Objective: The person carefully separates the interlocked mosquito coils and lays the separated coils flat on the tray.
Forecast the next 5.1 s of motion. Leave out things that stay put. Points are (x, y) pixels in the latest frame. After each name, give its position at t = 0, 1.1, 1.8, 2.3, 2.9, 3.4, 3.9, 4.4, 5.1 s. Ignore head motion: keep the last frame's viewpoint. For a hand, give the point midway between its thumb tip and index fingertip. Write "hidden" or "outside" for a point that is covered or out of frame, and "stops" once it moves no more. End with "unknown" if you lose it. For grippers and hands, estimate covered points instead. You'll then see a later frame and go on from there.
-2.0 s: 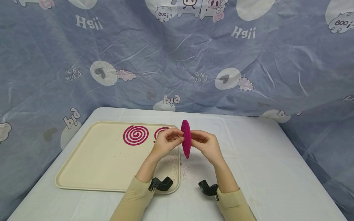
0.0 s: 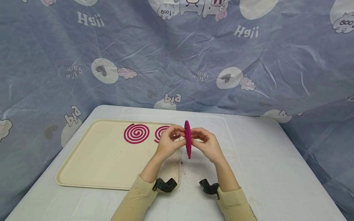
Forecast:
magenta spiral mosquito coil: (188, 139) (189, 141) (189, 142) (188, 142) (186, 141) (181, 138) (176, 143) (175, 147) (181, 136)
magenta spiral mosquito coil: (189, 139) (190, 141) (190, 142) (192, 144) (192, 142) (193, 141) (197, 147) (198, 151) (196, 140)
left hand: (190, 135) (192, 135) (191, 136) (191, 137) (187, 135) (181, 133) (177, 136) (177, 141) (179, 130)
right hand: (193, 136) (195, 138) (194, 134) (193, 134) (195, 133) (201, 131) (199, 137) (200, 141) (203, 130)

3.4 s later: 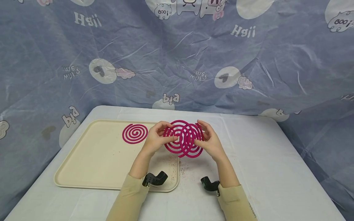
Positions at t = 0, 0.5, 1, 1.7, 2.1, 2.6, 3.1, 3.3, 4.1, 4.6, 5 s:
magenta spiral mosquito coil: (179, 138) (174, 142) (174, 147) (179, 136) (179, 150) (179, 144) (177, 134) (178, 143) (180, 140) (182, 137) (178, 149)
magenta spiral mosquito coil: (191, 141) (195, 147) (196, 151) (194, 140) (195, 153) (195, 147) (197, 137) (199, 146) (196, 141) (195, 138) (193, 151)
left hand: (179, 132) (175, 135) (176, 141) (177, 129) (181, 144) (180, 137) (177, 129) (179, 137) (180, 132) (181, 130) (181, 140)
right hand: (199, 131) (197, 136) (198, 140) (201, 129) (199, 138) (199, 131) (207, 124) (206, 130) (206, 125) (206, 125) (199, 138)

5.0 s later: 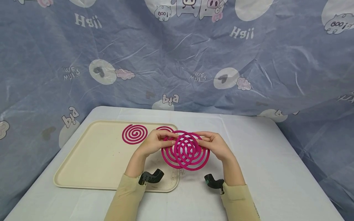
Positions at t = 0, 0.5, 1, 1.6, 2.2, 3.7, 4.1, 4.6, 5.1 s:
magenta spiral mosquito coil: (178, 149) (180, 153) (179, 156) (175, 151) (176, 139) (174, 130) (171, 137) (171, 136) (171, 134)
magenta spiral mosquito coil: (192, 151) (196, 155) (197, 157) (200, 152) (199, 141) (196, 133) (196, 143) (195, 141) (193, 139)
left hand: (180, 140) (182, 144) (182, 148) (179, 142) (175, 129) (172, 125) (174, 134) (173, 129) (173, 128)
right hand: (199, 138) (201, 140) (201, 144) (204, 139) (208, 127) (209, 124) (205, 134) (205, 132) (205, 130)

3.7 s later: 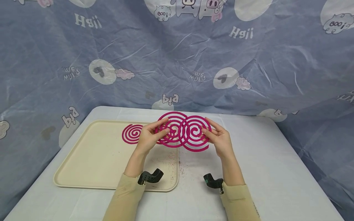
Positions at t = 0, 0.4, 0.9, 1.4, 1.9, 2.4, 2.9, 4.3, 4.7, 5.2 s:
magenta spiral mosquito coil: (174, 130) (171, 137) (171, 136) (170, 134) (173, 135) (173, 131) (170, 147) (176, 146) (176, 137) (172, 143)
magenta spiral mosquito coil: (195, 133) (195, 143) (194, 140) (193, 138) (194, 139) (195, 133) (193, 148) (195, 141) (198, 134) (199, 142)
left hand: (172, 124) (174, 133) (173, 129) (173, 127) (177, 131) (175, 128) (176, 140) (179, 136) (177, 128) (176, 134)
right hand: (208, 124) (205, 133) (204, 131) (204, 129) (205, 129) (207, 125) (200, 136) (203, 131) (209, 124) (207, 133)

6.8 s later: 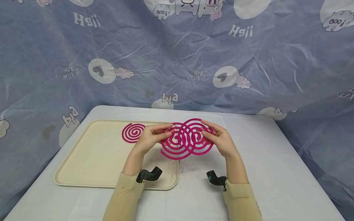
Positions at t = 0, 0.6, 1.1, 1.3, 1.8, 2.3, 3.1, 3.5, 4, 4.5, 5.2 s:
magenta spiral mosquito coil: (178, 141) (179, 142) (179, 144) (179, 137) (178, 144) (177, 134) (180, 143) (178, 127) (174, 145) (172, 131) (162, 123)
magenta spiral mosquito coil: (197, 137) (199, 134) (198, 138) (200, 132) (201, 137) (202, 130) (203, 135) (207, 124) (203, 141) (203, 129) (199, 125)
left hand: (175, 130) (175, 129) (179, 134) (177, 128) (177, 137) (176, 129) (179, 135) (173, 125) (176, 136) (168, 121) (155, 117)
right hand: (206, 127) (208, 125) (207, 127) (211, 122) (208, 127) (211, 122) (211, 127) (216, 120) (209, 135) (211, 124) (213, 119)

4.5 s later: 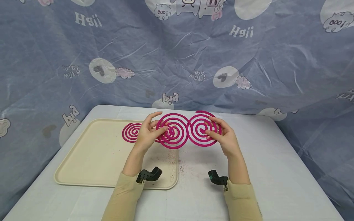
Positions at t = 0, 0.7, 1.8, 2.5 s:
magenta spiral mosquito coil: (173, 131) (162, 123) (132, 135) (125, 148)
magenta spiral mosquito coil: (204, 129) (200, 125) (180, 146) (166, 158)
left hand: (168, 120) (155, 117) (125, 129) (119, 140)
right hand: (212, 124) (213, 119) (187, 131) (177, 144)

